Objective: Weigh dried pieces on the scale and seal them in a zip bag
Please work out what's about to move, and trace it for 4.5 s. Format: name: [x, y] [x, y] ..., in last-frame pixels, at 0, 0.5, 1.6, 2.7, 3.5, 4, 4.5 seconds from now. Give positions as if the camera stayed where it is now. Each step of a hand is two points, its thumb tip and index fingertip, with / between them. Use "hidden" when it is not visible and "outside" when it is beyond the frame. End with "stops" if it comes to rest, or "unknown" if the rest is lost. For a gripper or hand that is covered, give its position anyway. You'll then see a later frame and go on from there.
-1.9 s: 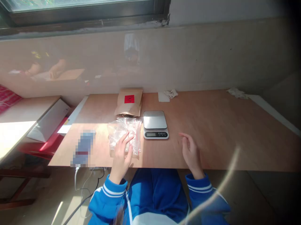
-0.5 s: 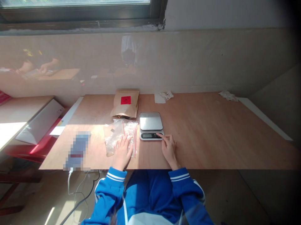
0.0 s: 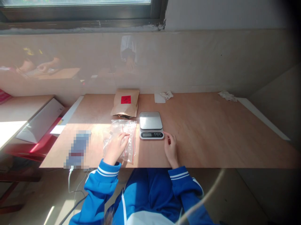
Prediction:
stack of clear zip bags: [121, 139] [121, 139] [125, 136] [128, 144] stops
bunch of black and tan dried slices: hidden hidden hidden hidden hidden [144, 118] [150, 118]
left hand: [128, 138]/[130, 136] [121, 113]/[120, 105] [120, 110]/[122, 107] [120, 117]/[121, 114] [121, 117]/[122, 114] [121, 116]/[122, 114] [123, 115]/[119, 110]
right hand: [167, 137]/[163, 133] [166, 137]/[162, 134] [121, 152]/[118, 141] [124, 122]/[123, 119] [125, 128]/[122, 121] [145, 117]/[148, 113] [153, 115]/[155, 112]

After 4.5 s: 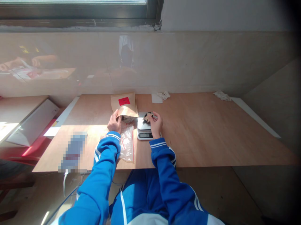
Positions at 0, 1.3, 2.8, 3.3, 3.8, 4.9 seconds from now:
round pale dried slice with dark rim: hidden hidden hidden [162, 126] [173, 130] [174, 130]
right hand: [151, 115]/[153, 113] [125, 122]/[124, 118] [130, 125]/[127, 122] [164, 128]/[164, 126] [173, 130]/[171, 126] [123, 122]/[123, 120]

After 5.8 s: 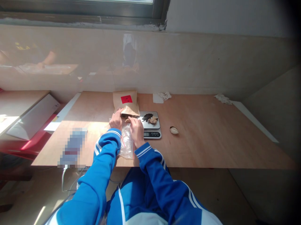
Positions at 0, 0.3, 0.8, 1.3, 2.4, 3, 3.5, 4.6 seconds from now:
tan dried slice with black tip: [128, 120] [143, 127] [146, 125] stops
right hand: [132, 124]/[129, 117] [147, 130]/[144, 126] [150, 130]/[146, 126] [159, 137]/[152, 138] [125, 120]/[124, 116] [125, 121]/[124, 116] [127, 119]/[126, 118] [170, 128]/[168, 126]

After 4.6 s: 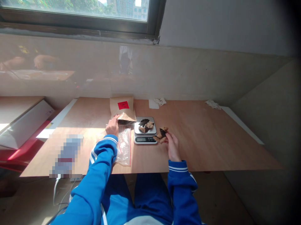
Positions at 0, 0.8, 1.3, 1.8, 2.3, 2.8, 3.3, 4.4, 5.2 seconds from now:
clear zip bag with red seal: hidden hidden hidden hidden hidden hidden [120, 146] [141, 155] [137, 158]
stack of clear zip bags: [122, 147] [122, 147] [122, 147] [122, 147] [122, 147] [122, 147] [122, 147] [122, 147] [114, 141]
tan dried slice with black tip: [142, 129] [142, 129] [186, 138] [183, 142] stops
curved brown dried slices: [159, 139] [170, 141] [170, 141] [168, 141] [143, 129] stops
left hand: [117, 120]/[118, 115] [117, 120]/[118, 115] [117, 120]/[118, 115] [117, 121]/[118, 115] [118, 121]/[119, 116] [120, 121]/[120, 116] [102, 117]/[106, 115] [123, 125]/[127, 116] [121, 138]/[123, 134]
right hand: [166, 133]/[164, 131] [140, 132]/[143, 127] [184, 138]/[186, 133] [166, 143]/[167, 139] [147, 133]/[142, 131] [154, 138]/[149, 134] [164, 141]/[160, 134] [146, 147]/[145, 150] [140, 154]/[138, 156]

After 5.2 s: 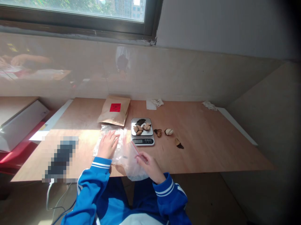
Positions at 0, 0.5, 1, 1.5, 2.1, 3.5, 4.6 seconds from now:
clear zip bag with red seal: [134, 160] [131, 149] [125, 153] [125, 148] [118, 137] [121, 138] [124, 139]
curved brown dried slices: [138, 129] [138, 129] [138, 129] [138, 129] [138, 129] [138, 132] [126, 136]
left hand: [118, 140]/[120, 136] [129, 155]/[132, 143] [121, 151]/[123, 145] [120, 147]/[120, 143] [111, 137]/[109, 135] [114, 139]/[113, 136] [118, 142]/[116, 139]
right hand: [137, 157]/[135, 159] [133, 148]/[133, 148] [127, 152]/[125, 149] [130, 143]/[126, 143] [148, 132]/[145, 125] [140, 135]/[137, 129] [134, 131]/[130, 129]

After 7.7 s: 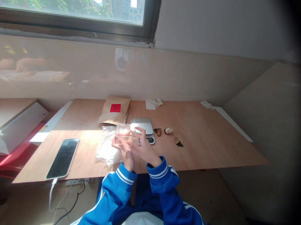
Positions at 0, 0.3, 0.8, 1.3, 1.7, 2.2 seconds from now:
clear zip bag with red seal: [127, 137] [136, 138] [138, 143] [140, 143] stops
bunch of black and tan dried slices: hidden [133, 138] [134, 143] [136, 144] stops
curved brown dried slices: hidden [138, 139] [141, 143] [143, 143] stops
left hand: [121, 141]/[118, 137] [122, 135]/[117, 131] [126, 137]/[127, 138] [126, 138]/[127, 139] [127, 138]/[127, 139] [131, 140]/[131, 139]
right hand: [128, 142]/[134, 128] [144, 133]/[138, 133] [150, 136]/[147, 136] [156, 137]/[151, 136] [156, 137]/[153, 138] [154, 139]/[153, 139]

